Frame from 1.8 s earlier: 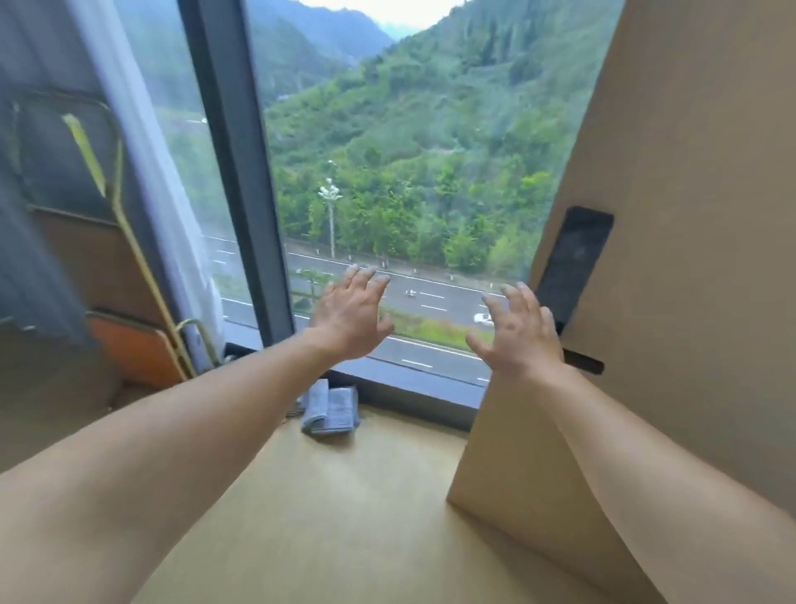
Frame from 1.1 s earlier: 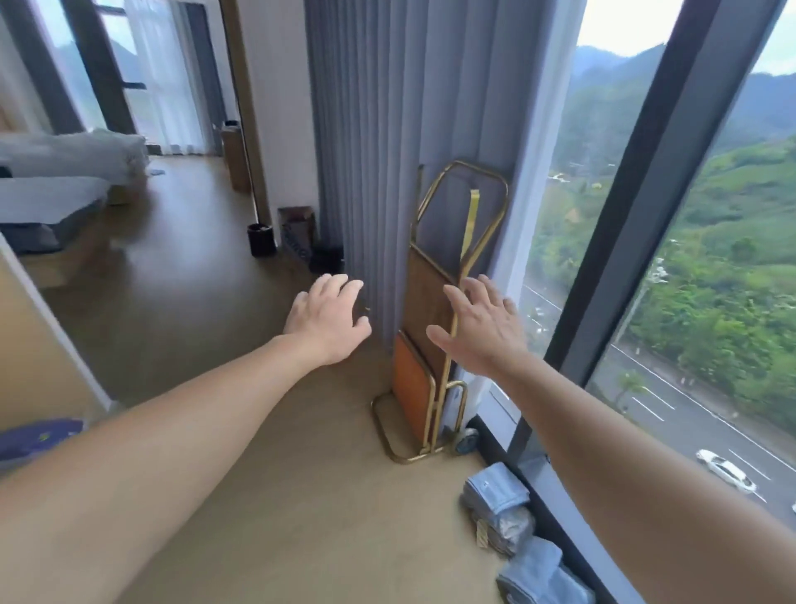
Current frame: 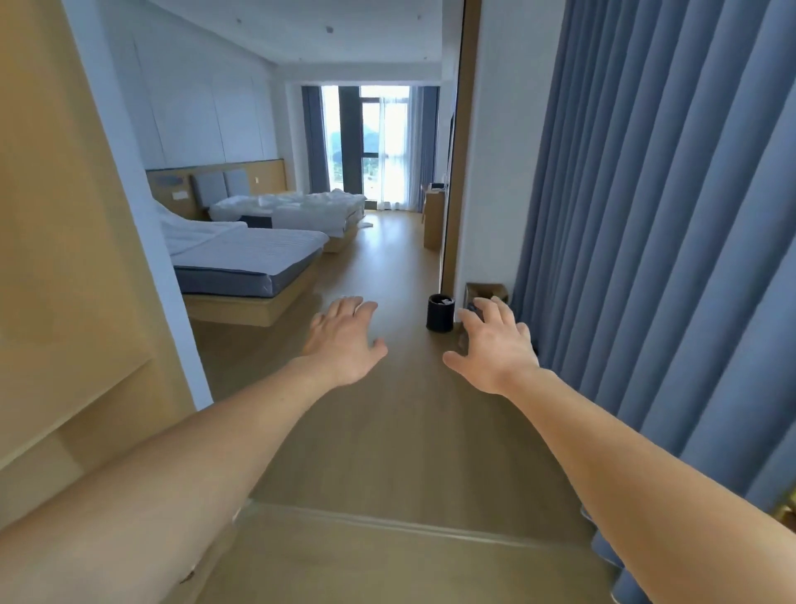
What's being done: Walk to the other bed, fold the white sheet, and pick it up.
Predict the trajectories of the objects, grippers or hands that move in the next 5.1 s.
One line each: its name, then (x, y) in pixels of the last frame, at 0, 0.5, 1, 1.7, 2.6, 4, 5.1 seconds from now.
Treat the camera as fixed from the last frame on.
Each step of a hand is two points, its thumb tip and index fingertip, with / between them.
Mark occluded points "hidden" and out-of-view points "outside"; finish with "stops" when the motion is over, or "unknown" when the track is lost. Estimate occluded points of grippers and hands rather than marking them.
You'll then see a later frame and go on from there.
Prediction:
left hand: (380, 335)/(373, 299) (357, 265)/(347, 244) (371, 222)/(366, 209) (364, 197)/(358, 188) (355, 185)/(351, 178) (359, 178)/(356, 174) (347, 172)/(343, 168)
right hand: (446, 351)/(459, 308) (399, 275)/(406, 249) (398, 227)/(405, 209) (383, 203)/(386, 191) (368, 192)/(371, 183) (370, 182)/(371, 176) (356, 175)/(356, 170)

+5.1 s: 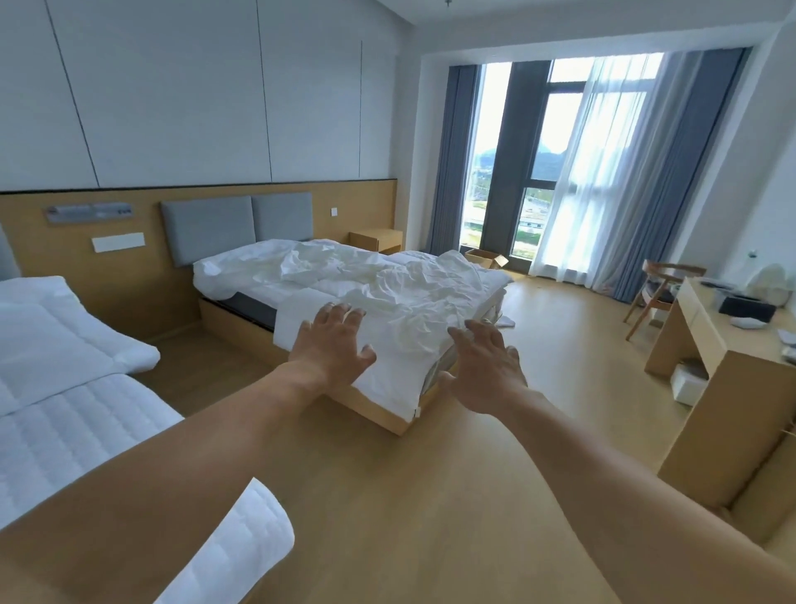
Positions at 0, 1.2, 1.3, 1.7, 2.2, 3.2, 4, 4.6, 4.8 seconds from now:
white sheet: (417, 289) (417, 289) (417, 289) (417, 289) (417, 289) (401, 265) (402, 282) (406, 288) (406, 276)
left hand: (370, 345)/(361, 306) (370, 266)/(367, 255) (371, 268)/(369, 259) (379, 278)/(382, 272) (402, 309)/(409, 301) (383, 256)/(384, 260) (376, 276)/(373, 279) (388, 286)/(385, 287) (396, 272)/(398, 271)
right hand: (435, 370)/(450, 322) (395, 278)/(403, 267) (395, 279)/(404, 269) (400, 290)/(413, 285) (416, 316)/(439, 314) (400, 265)/(397, 262) (396, 283)/(412, 287) (407, 295)/(420, 297) (409, 275)/(411, 276)

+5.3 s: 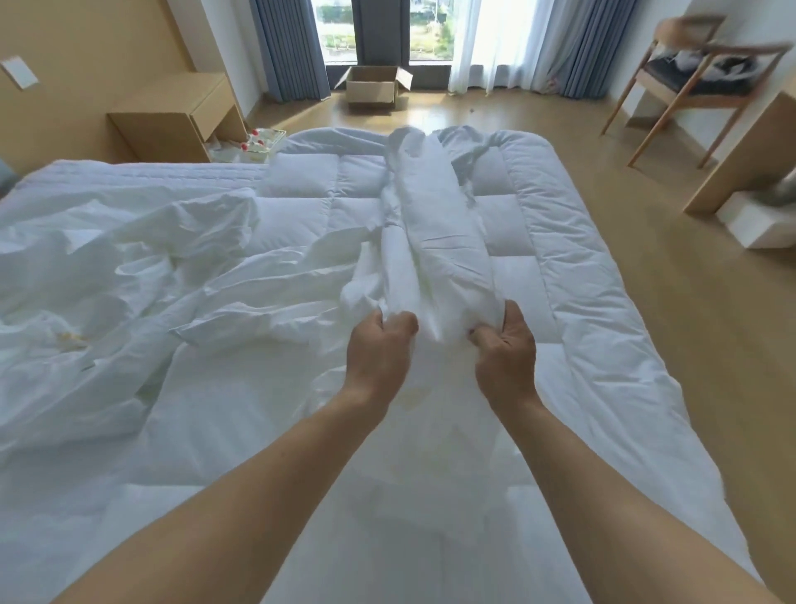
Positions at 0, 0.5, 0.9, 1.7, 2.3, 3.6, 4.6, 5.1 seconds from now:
white sheet: (420, 311) (393, 418) (384, 387) (435, 365) (412, 343) (455, 419) (454, 432) (468, 367)
left hand: (410, 319)/(410, 333) (332, 571)/(331, 582) (353, 437)/(300, 416) (436, 433)/(447, 422) (368, 364)/(322, 359) (412, 467)/(401, 462) (431, 490)/(365, 481) (436, 394)/(422, 394)
right hand: (476, 333)/(475, 322) (459, 598)/(469, 579) (420, 479)/(462, 432) (481, 465)/(484, 437) (434, 345)/(480, 320) (474, 511)/(478, 473) (453, 513)/(528, 477) (471, 439)/(518, 396)

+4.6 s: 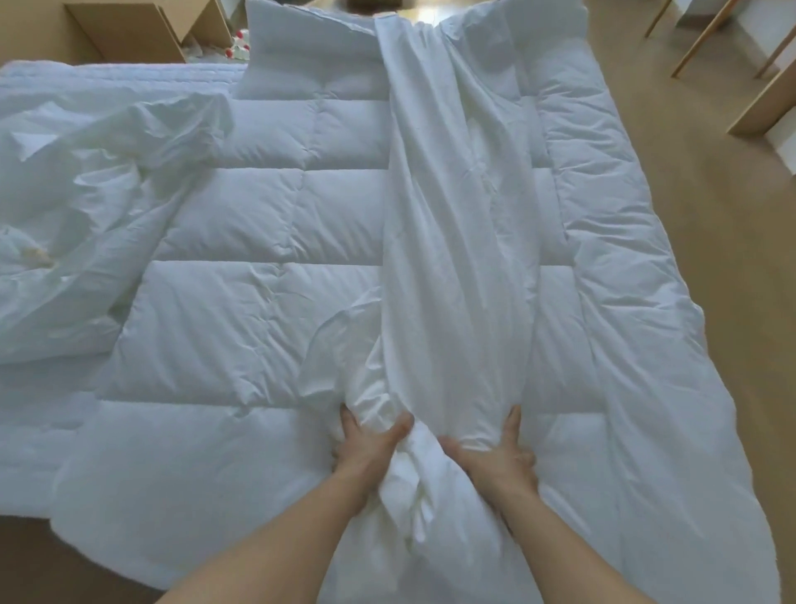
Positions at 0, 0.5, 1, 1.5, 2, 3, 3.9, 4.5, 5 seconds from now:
white sheet: (442, 355) (457, 279) (435, 342) (446, 294) (450, 247) (438, 384) (428, 376) (447, 296) (432, 320)
left hand: (413, 413)/(346, 404) (414, 307)/(403, 310) (397, 413)/(400, 364) (425, 322)/(410, 310) (433, 207)/(382, 205) (371, 421)/(384, 377) (406, 436)/(367, 401) (419, 289)/(402, 275) (403, 378)/(359, 347)
right hand: (434, 436)/(519, 404) (452, 356)/(513, 312) (424, 458)/(460, 386) (437, 330)/(479, 301) (467, 217)/(532, 207) (521, 458)/(548, 391) (438, 459)/(502, 413) (471, 326)/(529, 278) (442, 407)/(517, 369)

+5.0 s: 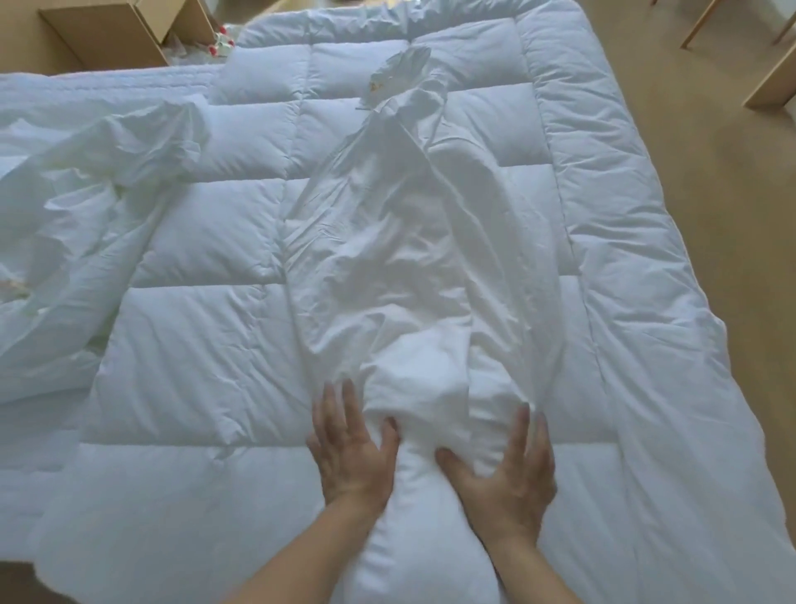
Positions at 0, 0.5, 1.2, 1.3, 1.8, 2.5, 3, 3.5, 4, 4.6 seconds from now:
white sheet: (423, 349) (422, 318) (415, 289) (414, 287) (419, 496) (417, 565) (429, 476) (442, 369) (448, 335) outside
left hand: (392, 416)/(345, 381) (401, 347)/(384, 310) (404, 228)/(397, 241) (389, 207)/(386, 219) (305, 308)/(351, 338) (406, 453)/(395, 389) (409, 442)/(378, 392) (409, 264)/(390, 276) (394, 192)/(403, 176) outside/(325, 599)
right hand: (435, 450)/(517, 403) (443, 352)/(483, 302) (411, 243)/(428, 236) (425, 226)/(435, 224) (550, 345)/(582, 407) (449, 484)/(488, 406) (447, 471)/(487, 410) (462, 278)/(490, 274) (483, 233)/(484, 211) outside

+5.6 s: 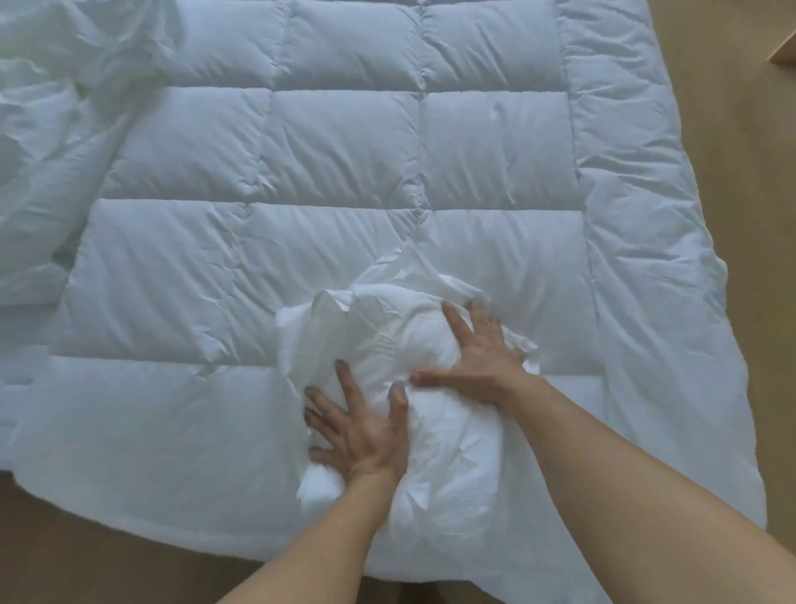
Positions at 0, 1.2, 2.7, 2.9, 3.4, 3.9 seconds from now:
white sheet: (404, 405) (407, 353) (428, 298) (412, 345) (356, 331) (357, 313)
left hand: (393, 378)/(335, 363) (440, 289)/(419, 276) (405, 258)/(407, 239) (392, 279)/(411, 293) (336, 341)/(305, 322) (327, 322)/(304, 320)
right hand: (411, 377)/(446, 300) (437, 358)/(533, 317) (431, 305)/(487, 228) (408, 316)/(467, 274) (376, 285)/(440, 299) (371, 294)/(400, 270)

